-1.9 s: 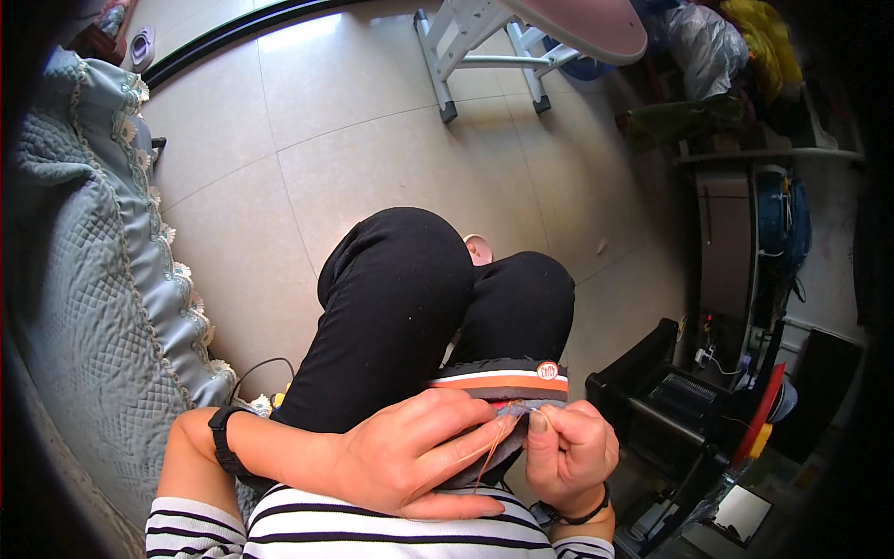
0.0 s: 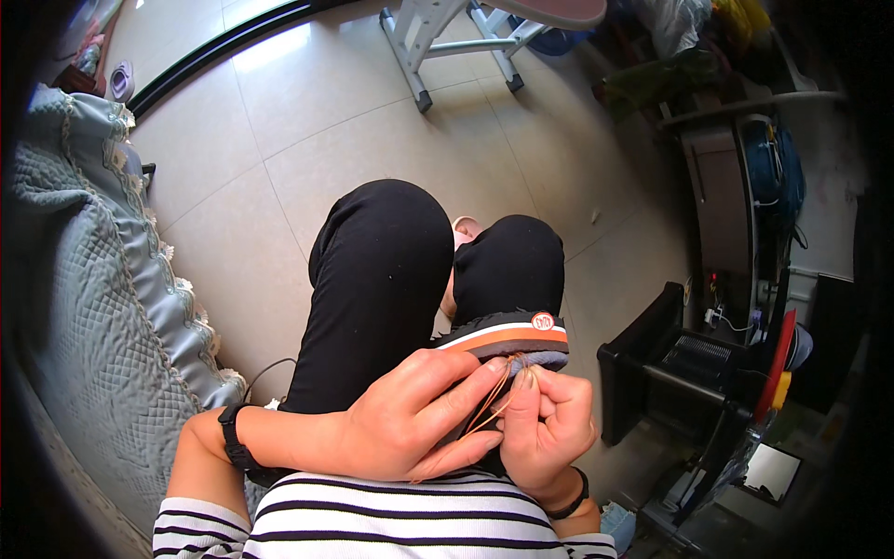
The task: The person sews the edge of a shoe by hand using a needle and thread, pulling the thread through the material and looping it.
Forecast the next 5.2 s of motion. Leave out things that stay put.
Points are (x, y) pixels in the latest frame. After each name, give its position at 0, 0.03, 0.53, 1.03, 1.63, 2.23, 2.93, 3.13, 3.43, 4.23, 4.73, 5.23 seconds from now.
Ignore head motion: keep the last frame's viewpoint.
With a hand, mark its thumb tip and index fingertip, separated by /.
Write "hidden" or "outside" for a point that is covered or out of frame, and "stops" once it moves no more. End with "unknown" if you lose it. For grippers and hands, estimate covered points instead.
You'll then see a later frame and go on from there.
gray plush shoe with orange-striped sole: (503, 363) (503, 364) (509, 369) (510, 367) (511, 367) (501, 397) (501, 397) (501, 397) (501, 397) (499, 387) stops
sewing needle: (522, 365) (523, 365) (528, 375) (527, 370) (529, 374) (523, 404) hidden hidden hidden hidden hidden hidden
orange thread: (489, 401) (489, 401) (494, 409) (491, 407) (494, 403) (436, 399) (478, 352) (517, 353) (547, 376) hidden hidden (515, 388)
left hand: (490, 438)/(499, 368) (489, 438)/(499, 369) (491, 446)/(504, 374) (495, 449)/(505, 375) (490, 447)/(502, 373) (432, 450)/(496, 351) (557, 368)/(604, 241) (563, 324)/(587, 201) (527, 369)/(563, 332) (476, 385)/(486, 364) (480, 386)/(487, 366) (489, 379)/(493, 363)
right hand: (508, 381)/(527, 376) (508, 382)/(527, 376) (519, 391)/(537, 387) (513, 388)/(531, 385) (533, 388)/(543, 386) (539, 407)/(528, 399) (529, 420)/(533, 414) (538, 451)/(516, 431) (655, 394)/(639, 405) (589, 388)/(588, 385) (508, 386)/(521, 381) (551, 452)/(541, 428)

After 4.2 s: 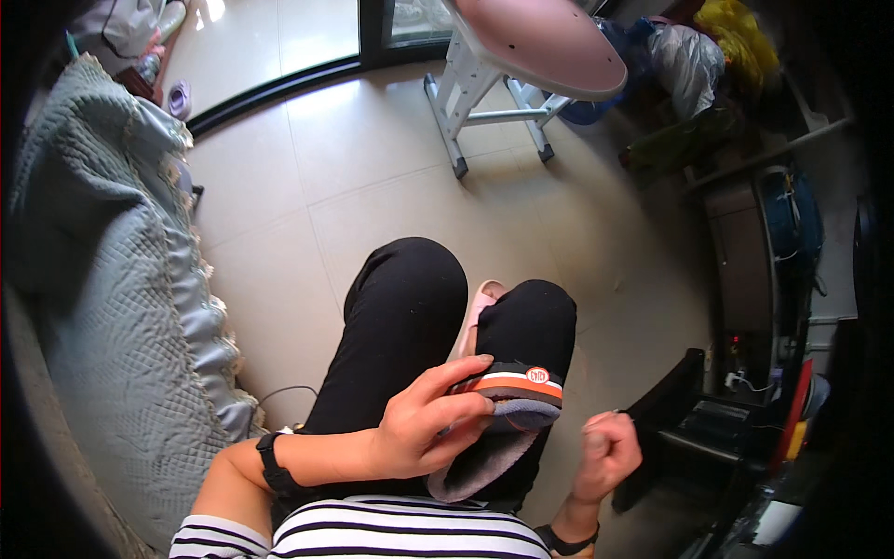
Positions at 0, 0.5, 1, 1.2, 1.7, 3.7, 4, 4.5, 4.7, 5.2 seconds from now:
gray plush shoe with orange-striped sole: (500, 423) (496, 422) (499, 422) (503, 428) (499, 426) (466, 402) (462, 412) (464, 410) (463, 409) (493, 426)
orange thread: hidden hidden (511, 417) (520, 422) (508, 416) (486, 384) (479, 397) (476, 393) (473, 389) (518, 400)
left hand: (480, 421)/(489, 399) (483, 421)/(490, 400) (492, 416)/(496, 399) (498, 423)/(505, 406) (498, 412)/(508, 361) (442, 352)/(453, 296) (433, 362)/(450, 301) (427, 364)/(447, 311) (434, 370)/(455, 315) (478, 383)/(497, 320)
right hand: (588, 432)/(589, 433) (510, 426)/(521, 421) (537, 472)/(533, 457) (538, 475)/(540, 476) (529, 482)/(533, 467) (495, 373)/(521, 373) (506, 387)/(515, 387) (510, 368)/(531, 331) (497, 379)/(509, 339) (557, 411)/(556, 357)

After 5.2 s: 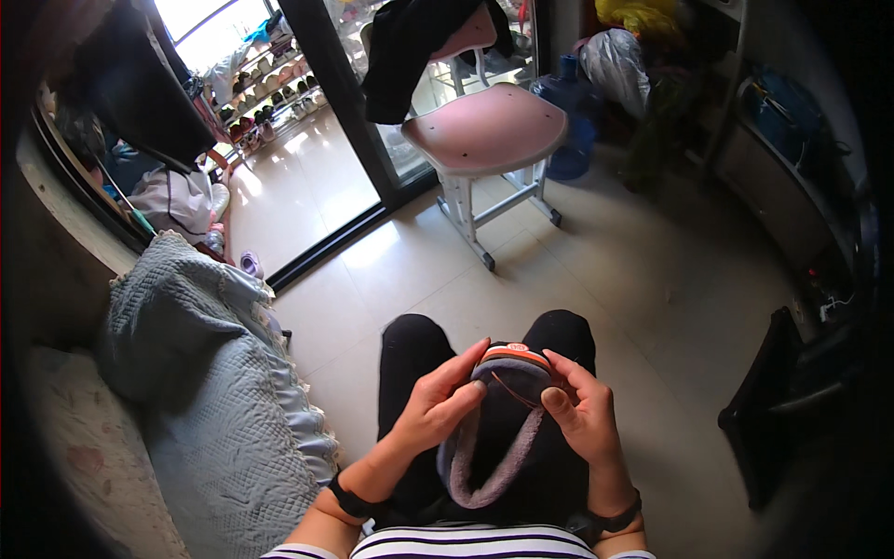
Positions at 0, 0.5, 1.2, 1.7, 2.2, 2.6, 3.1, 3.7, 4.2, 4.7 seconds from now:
gray plush shoe with orange-striped sole: (499, 416) (481, 488) (497, 492) (492, 499) (491, 494) (490, 498) (477, 449) (466, 435) (479, 426) (481, 426)
sewing needle: hidden hidden (584, 439) (577, 439) hidden hidden hidden hidden (574, 403) (614, 408)
orange thread: (514, 393) (597, 459) hidden hidden (545, 464) (563, 467) (546, 409) (500, 372) (489, 371) (553, 405)
left hand: (480, 387)/(484, 341) (513, 452)/(526, 426) (520, 465)/(533, 436) (513, 475)/(529, 446) (521, 468)/(529, 443) (530, 472)/(528, 438) (489, 408)/(499, 386) (454, 420)/(450, 360) (464, 420)/(461, 367) (458, 396)/(468, 374)
right hand: (540, 389)/(546, 357) (668, 418)/(663, 420) (545, 468)/(553, 448) (545, 467)/(556, 459) (548, 461)/(552, 453) (590, 438)/(581, 429) (617, 414)/(610, 405) (503, 426)/(509, 407) (572, 408)/(567, 387) (623, 399)/(622, 404)

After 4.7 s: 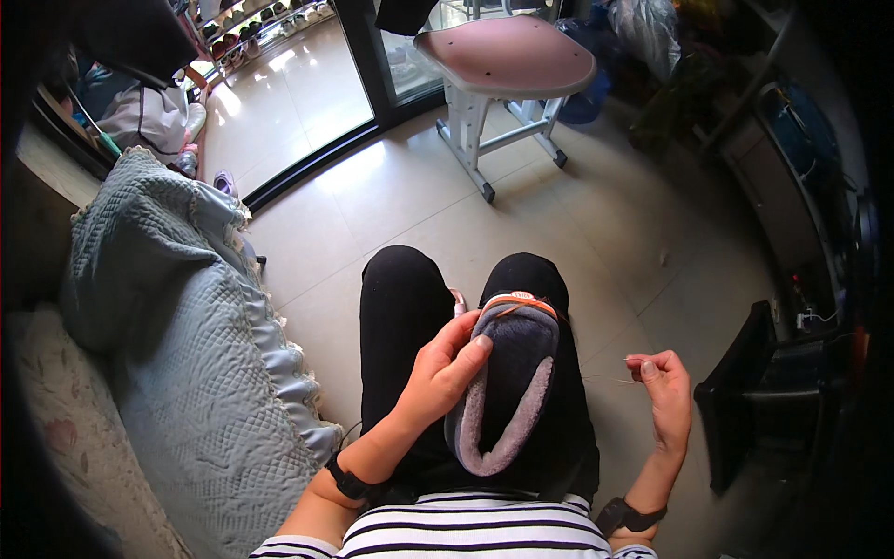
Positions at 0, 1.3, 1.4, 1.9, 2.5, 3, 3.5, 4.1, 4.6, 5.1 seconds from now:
gray plush shoe with orange-striped sole: (506, 377) (525, 424) (537, 402) (527, 414) (519, 442) (517, 442) stops
sewing needle: (636, 366) (586, 389) (586, 385) (558, 390) (576, 404) (564, 402) (562, 405) (567, 393) stops
orange thread: (573, 356) (599, 357) (601, 354) (594, 348) (596, 380) (594, 378) (589, 375) stops
left hand: (484, 341)/(490, 314) (556, 398)/(536, 350) (555, 364)/(546, 327) (559, 367)/(554, 372) (561, 397)/(544, 369) (553, 401)/(550, 371) (547, 398)/(547, 372) (548, 401)/(547, 373) (549, 393)/(549, 372) (549, 393)/(548, 374)
right hand: (646, 358)/(643, 363) (583, 395)/(599, 385) (580, 393)/(598, 383) (558, 405)/(573, 390) (580, 413)/(585, 404) (574, 423)/(574, 404) (569, 415)/(571, 403) (579, 400)/(573, 401) (575, 406)/(574, 401) (570, 407)/(571, 400)

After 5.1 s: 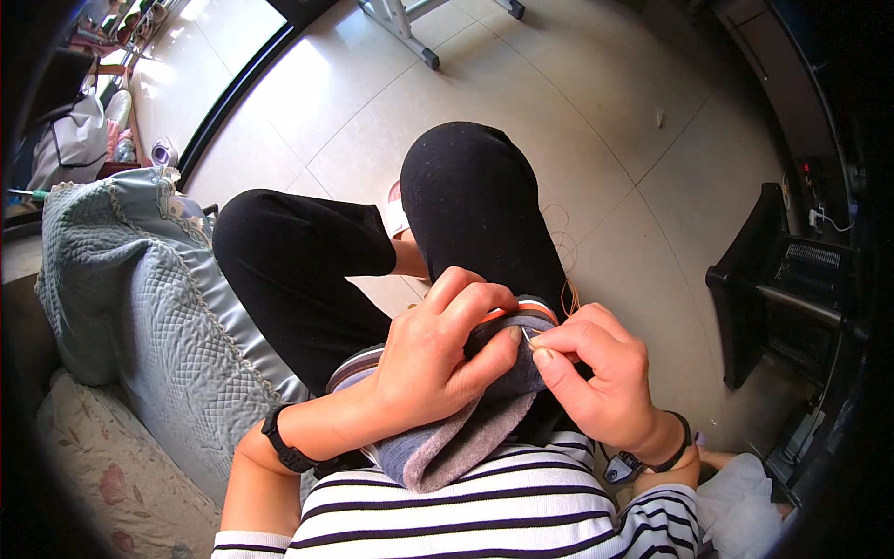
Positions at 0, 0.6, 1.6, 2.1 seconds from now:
sewing needle: (527, 337) (530, 338) (526, 338) (537, 360)
left hand: (510, 335)/(508, 305) (514, 338)/(508, 303) (501, 349)/(495, 315) (507, 368)/(509, 343)
right hand: (542, 355)/(542, 345) (543, 350)/(544, 345) (538, 356)/(542, 344) (550, 373)/(549, 356)

